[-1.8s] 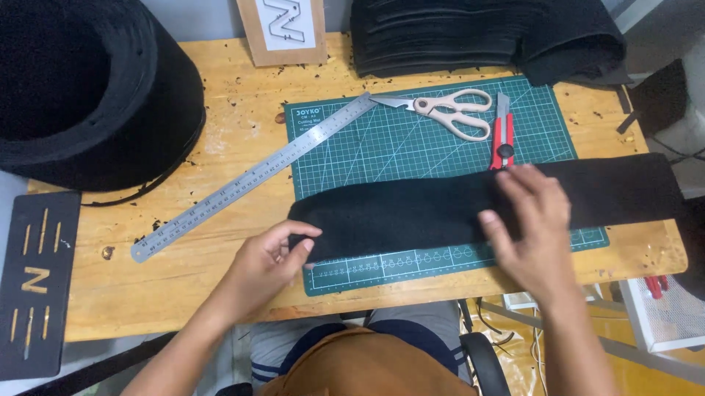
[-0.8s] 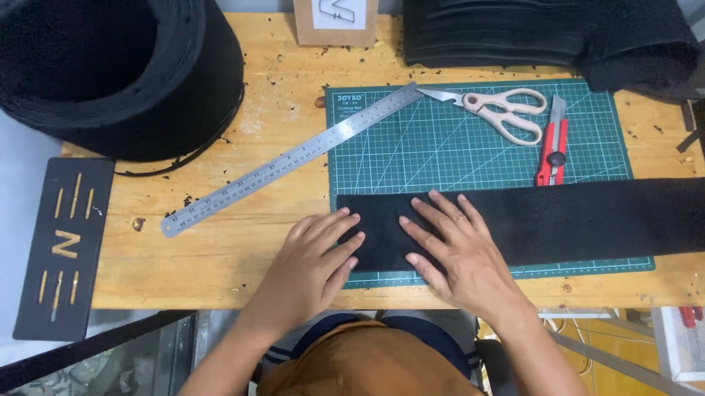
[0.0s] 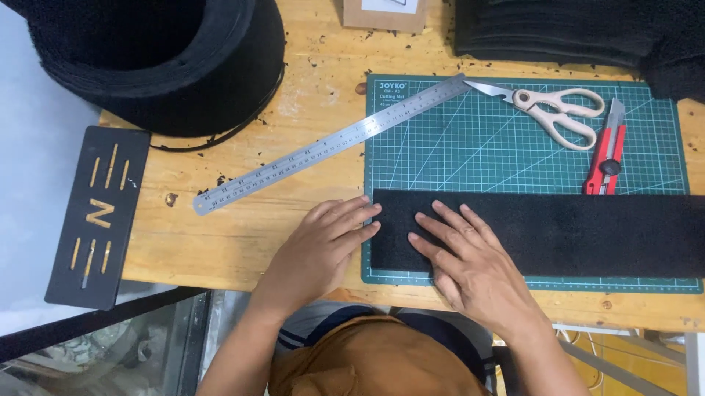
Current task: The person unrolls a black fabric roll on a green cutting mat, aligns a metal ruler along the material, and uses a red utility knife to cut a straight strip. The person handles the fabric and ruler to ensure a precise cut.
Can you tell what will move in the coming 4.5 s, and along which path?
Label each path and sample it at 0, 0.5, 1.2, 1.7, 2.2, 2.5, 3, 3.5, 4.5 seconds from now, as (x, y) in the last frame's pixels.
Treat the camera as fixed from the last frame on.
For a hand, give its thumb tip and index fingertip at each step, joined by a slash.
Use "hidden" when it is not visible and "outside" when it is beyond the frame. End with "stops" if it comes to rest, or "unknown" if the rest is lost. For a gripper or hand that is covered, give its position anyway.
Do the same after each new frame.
left hand: (357, 243)/(379, 228) (356, 242)/(379, 232) (356, 246)/(381, 230) (359, 248)/(379, 234) (368, 253)/(378, 233) (372, 253)/(378, 234) (380, 268)/(378, 234) (377, 269)/(377, 236) (350, 246)/(377, 231)

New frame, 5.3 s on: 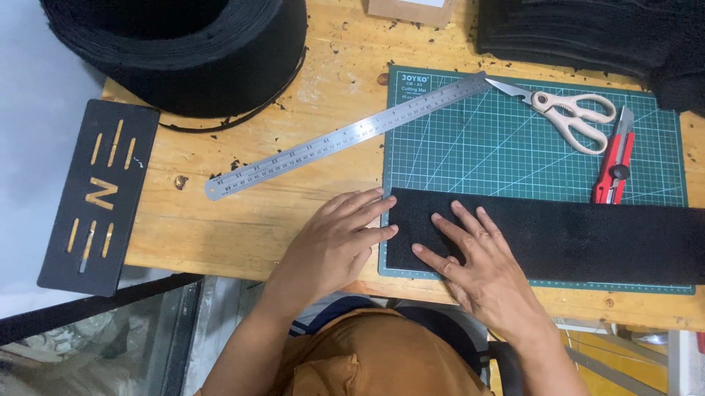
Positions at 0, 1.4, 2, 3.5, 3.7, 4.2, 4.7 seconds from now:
left hand: (372, 241)/(396, 232) (371, 241)/(395, 231) (376, 254)/(397, 249) (367, 245)/(388, 226) (367, 243)/(391, 230) (373, 249)/(393, 236) (411, 247)/(431, 214)
right hand: (436, 270)/(413, 250) (437, 272)/(413, 249) (438, 270)/(412, 248) (411, 258)/(405, 228) (412, 258)/(404, 226) (411, 258)/(405, 228) (414, 255)/(414, 237)

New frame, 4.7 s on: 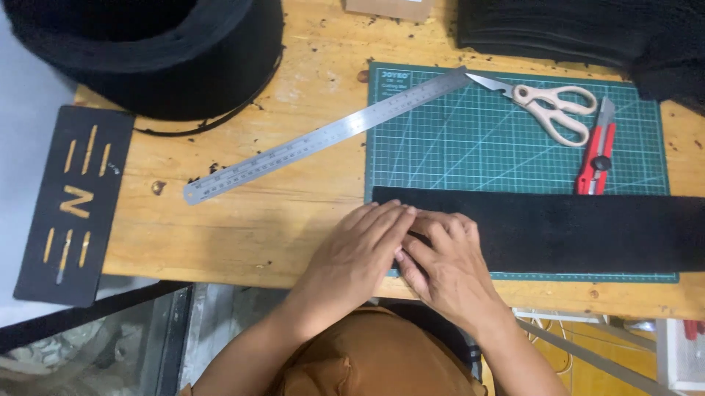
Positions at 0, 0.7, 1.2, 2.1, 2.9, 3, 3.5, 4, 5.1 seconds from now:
black fabric strip: (542, 232) (567, 233) (568, 233) (564, 232) (568, 234) (569, 234) (571, 235) (555, 234) (555, 234)
left hand: (394, 245)/(412, 212) (392, 248)/(411, 223) (386, 255)/(417, 234) (389, 255)/(418, 230) (392, 253)/(417, 231) (392, 255)/(417, 231) (385, 258)/(411, 233) stops
right hand: (397, 254)/(397, 235) (492, 262)/(479, 230) (538, 253)/(525, 226) stops

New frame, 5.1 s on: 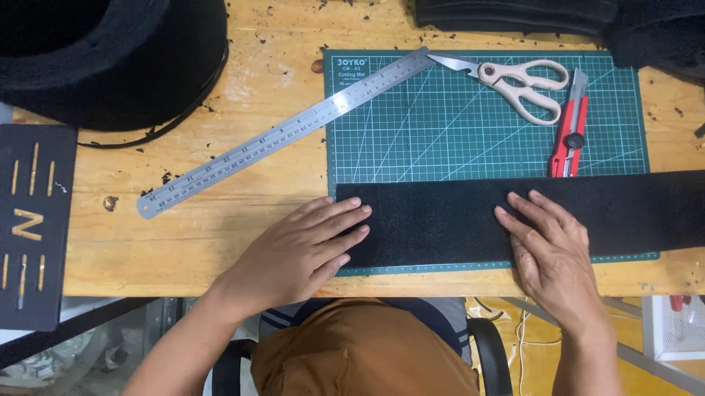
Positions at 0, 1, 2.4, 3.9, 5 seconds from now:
black fabric strip: (524, 219) (534, 220) (541, 222) (544, 221) (515, 221)
right hand: (514, 240)/(497, 214) (500, 231)/(498, 204) (499, 228)/(499, 180) (519, 222)/(518, 194) (518, 219)/(515, 195)

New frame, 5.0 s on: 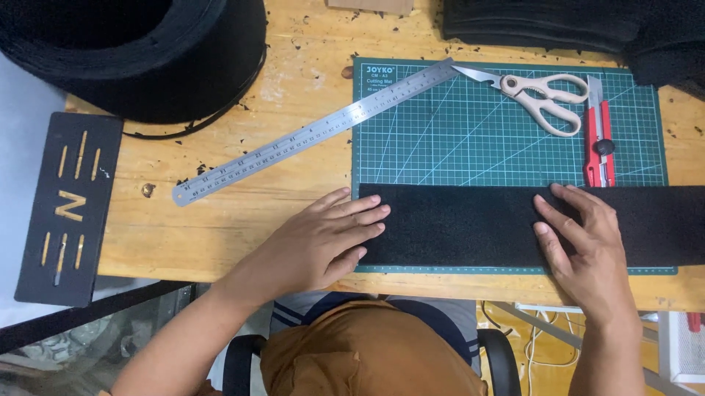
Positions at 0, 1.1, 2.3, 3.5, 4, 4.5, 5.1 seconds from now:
black fabric strip: (538, 227) (535, 227) (534, 226) (561, 224) stops
left hand: (366, 251)/(388, 229) (387, 259)/(384, 233) (384, 253)/(387, 235) (384, 254)/(390, 236) (383, 254)/(387, 236) (372, 253)/(385, 237) (371, 255)/(385, 240)
right hand: (538, 227)/(536, 203) (539, 228)/(535, 203) (540, 226)/(537, 200) (473, 245)/(483, 198) (522, 237)/(536, 192) (539, 240)/(540, 196) (541, 237)/(538, 201)

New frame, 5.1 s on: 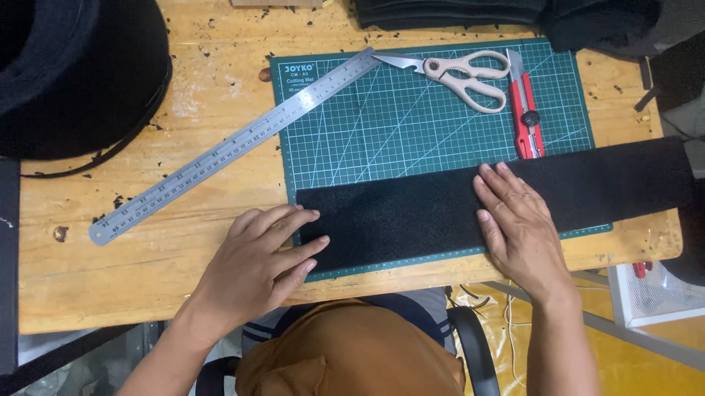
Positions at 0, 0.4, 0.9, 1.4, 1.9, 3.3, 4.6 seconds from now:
black fabric strip: (492, 205) (494, 205) (485, 206) (472, 207) (489, 204) stops
right hand: (481, 215)/(473, 181) (480, 215)/(473, 180) (480, 214)/(472, 180) (480, 214)/(472, 181) (481, 213)/(472, 179) (482, 213)/(478, 180) (447, 211)/(479, 180)

